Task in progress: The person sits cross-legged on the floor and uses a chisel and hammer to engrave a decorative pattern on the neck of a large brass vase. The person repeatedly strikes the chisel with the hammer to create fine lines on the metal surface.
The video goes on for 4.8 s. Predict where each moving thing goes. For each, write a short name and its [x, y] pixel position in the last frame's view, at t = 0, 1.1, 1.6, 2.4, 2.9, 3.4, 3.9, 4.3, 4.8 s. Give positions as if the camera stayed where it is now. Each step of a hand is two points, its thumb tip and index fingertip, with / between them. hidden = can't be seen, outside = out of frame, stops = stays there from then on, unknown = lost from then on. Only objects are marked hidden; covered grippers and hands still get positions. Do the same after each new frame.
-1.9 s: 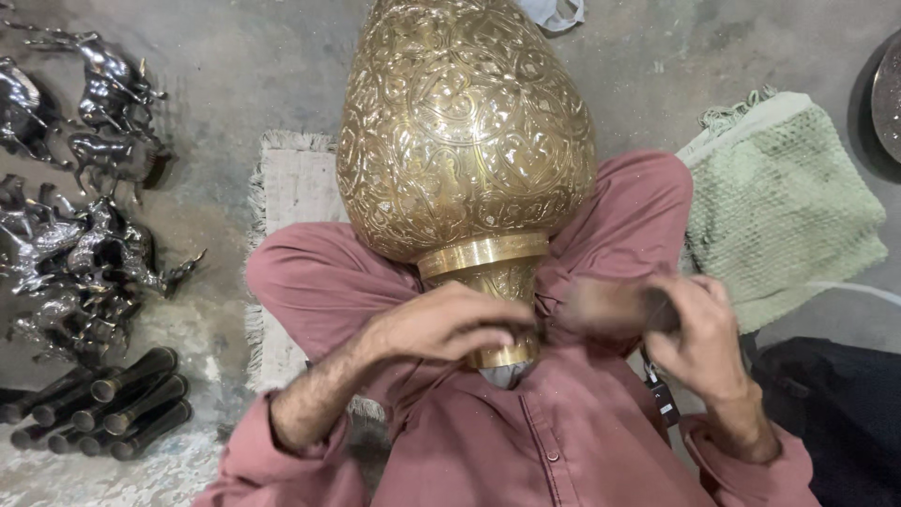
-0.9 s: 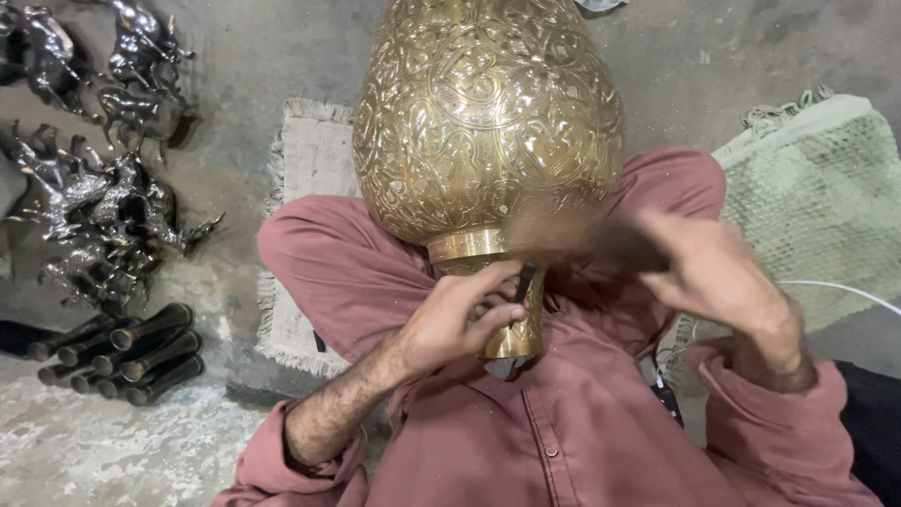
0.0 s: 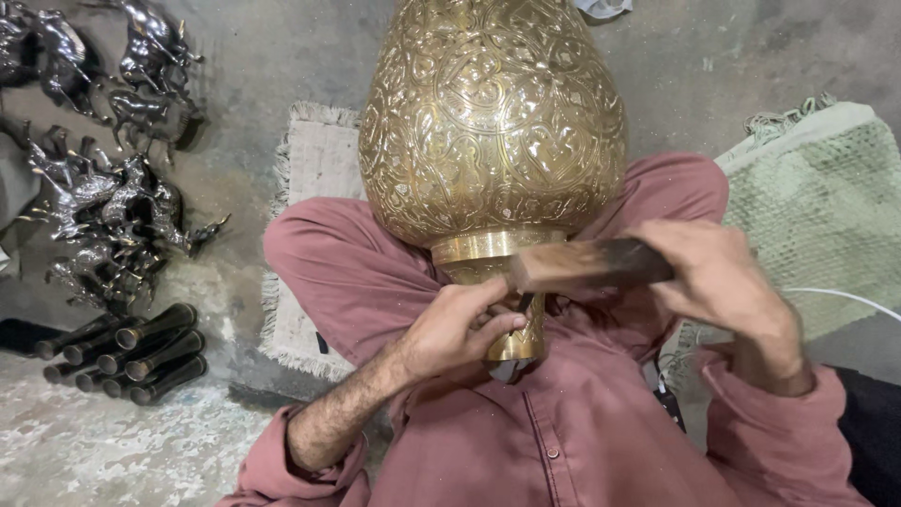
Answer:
small dark metal chisel: [524, 301] [496, 302] [511, 300] [555, 326] [560, 326] [560, 342] [551, 310] [510, 288] [506, 292]
wooden block mallet: [598, 265] [595, 220] [568, 249] [674, 325] [591, 306] [684, 344] [681, 290] [604, 242] [577, 239]
left hand: [523, 322]/[524, 285] [505, 329]/[497, 290] [509, 329]/[506, 296] [533, 344]/[566, 315] [534, 345]/[572, 318] [534, 351]/[572, 340] [531, 334]/[559, 300] [512, 321]/[515, 271] [508, 324]/[504, 280]
right hand: [641, 269]/[630, 228] [612, 214]/[596, 198] [618, 266]/[595, 225] [612, 332]/[628, 307] [603, 340]/[616, 309] [629, 333]/[649, 318] [631, 320]/[647, 289] [639, 277]/[633, 241] [633, 255]/[611, 219]

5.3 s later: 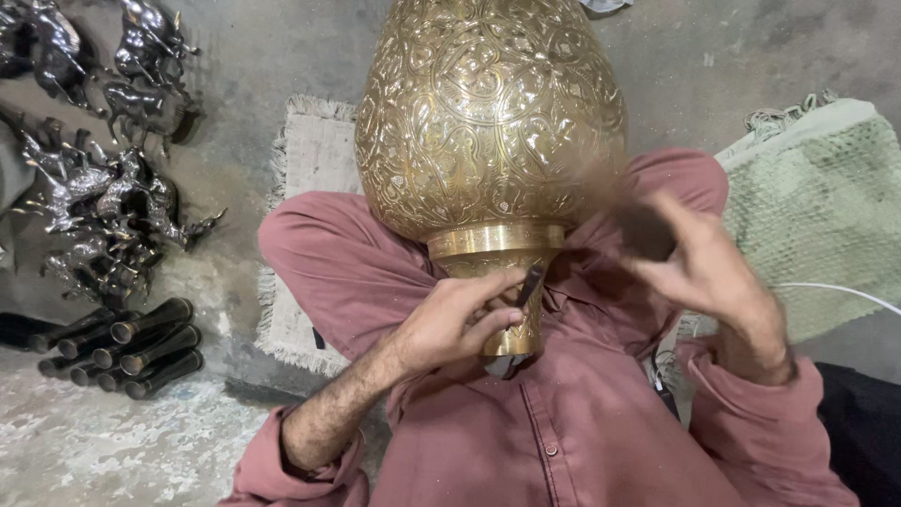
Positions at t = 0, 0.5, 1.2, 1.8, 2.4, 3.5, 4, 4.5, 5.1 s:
small dark metal chisel: [528, 287] [530, 291] [524, 291] [528, 299] [525, 300] [449, 240] [506, 247] [535, 252] [561, 284]
wooden block mallet: [631, 223] [630, 237] [594, 250] [599, 261] [592, 260] [702, 213] [627, 217] [699, 254] [675, 309]
left hand: [519, 319]/[522, 280] [523, 319]/[531, 275] [519, 323]/[525, 278] [520, 320]/[532, 276] [514, 327]/[522, 281] [467, 266]/[458, 228] [503, 269]/[513, 228] [506, 272]/[544, 233] [508, 272]/[561, 267]
right hand: [634, 258]/[628, 204] [644, 268]/[641, 233] [648, 269]/[632, 232] [646, 267]/[641, 227] [640, 271]/[621, 230] [632, 256]/[642, 243] [643, 258]/[664, 215] [669, 282]/[701, 246] [648, 302]/[666, 286]

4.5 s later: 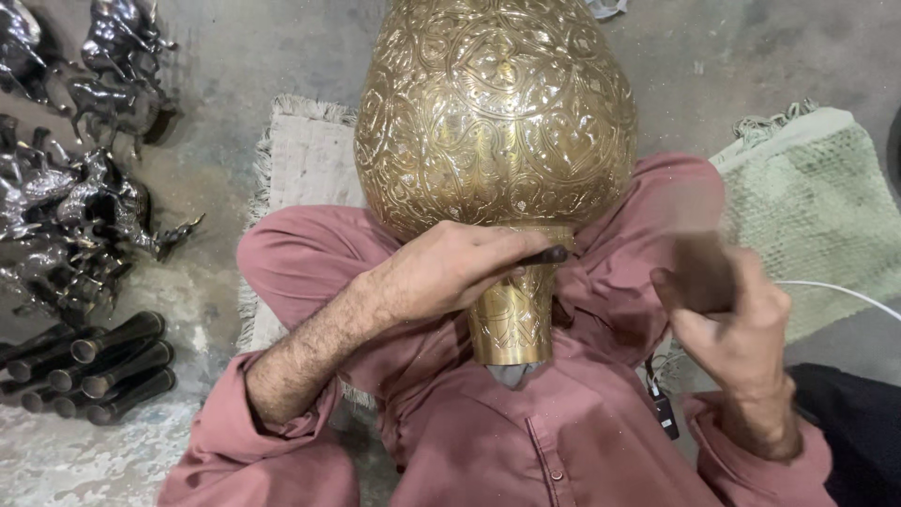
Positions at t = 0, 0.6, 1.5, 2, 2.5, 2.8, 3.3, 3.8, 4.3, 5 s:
small dark metal chisel: [542, 256] [566, 289] [562, 293] [563, 294] [565, 290] [552, 302] [558, 298] [532, 261] [527, 260] [520, 259]
wooden block mallet: [700, 258] [674, 314] [708, 311] [693, 343] [664, 314] [611, 327] [684, 335] [699, 283] [621, 255] [647, 268]
left hand: [512, 277]/[552, 237] [511, 278]/[566, 272] [519, 275]/[571, 281] [510, 273]/[572, 282] [528, 275]/[577, 278] [526, 290]/[570, 292] [513, 276]/[564, 281] [482, 284]/[527, 249] [494, 275]/[524, 246] [483, 273]/[531, 254]
right hand: [670, 286]/[701, 250] [647, 307]/[666, 290] [634, 301]/[659, 292] [632, 316]/[665, 297] [629, 312]/[651, 292] [614, 311]/[646, 304] [625, 317]/[655, 301] [670, 297]/[692, 258] [673, 280]/[693, 230] [653, 300]/[668, 262]

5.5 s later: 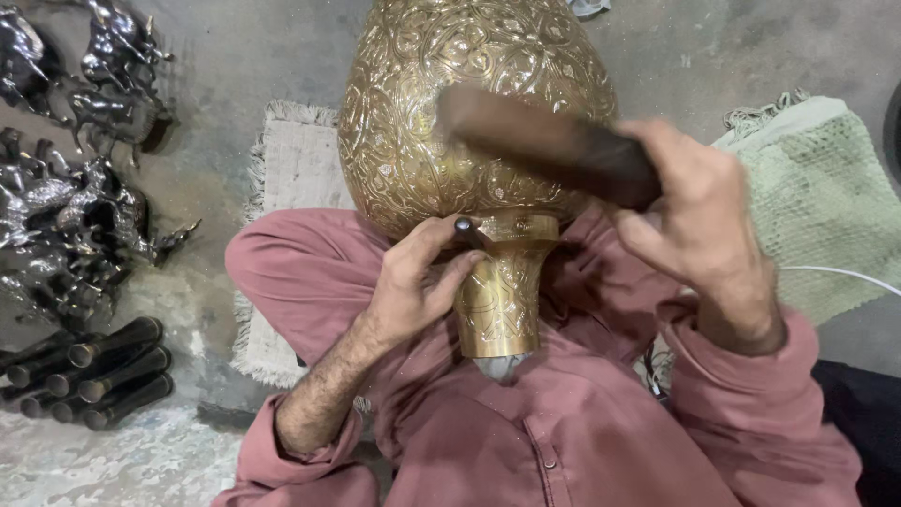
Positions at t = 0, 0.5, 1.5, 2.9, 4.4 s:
small dark metal chisel: [467, 232] [473, 228] [519, 238] hidden [524, 317]
wooden block mallet: [563, 149] [526, 170] [676, 216] [606, 307] [610, 344]
left hand: [472, 258]/[467, 221] [469, 261]/[465, 233] [499, 264]/[523, 224] [484, 276]/[537, 290] [494, 292]/[538, 309]
right hand: [606, 195]/[611, 144] [613, 182]/[591, 156] [647, 237]/[655, 212] [630, 318]/[648, 280] [626, 319]/[661, 313]

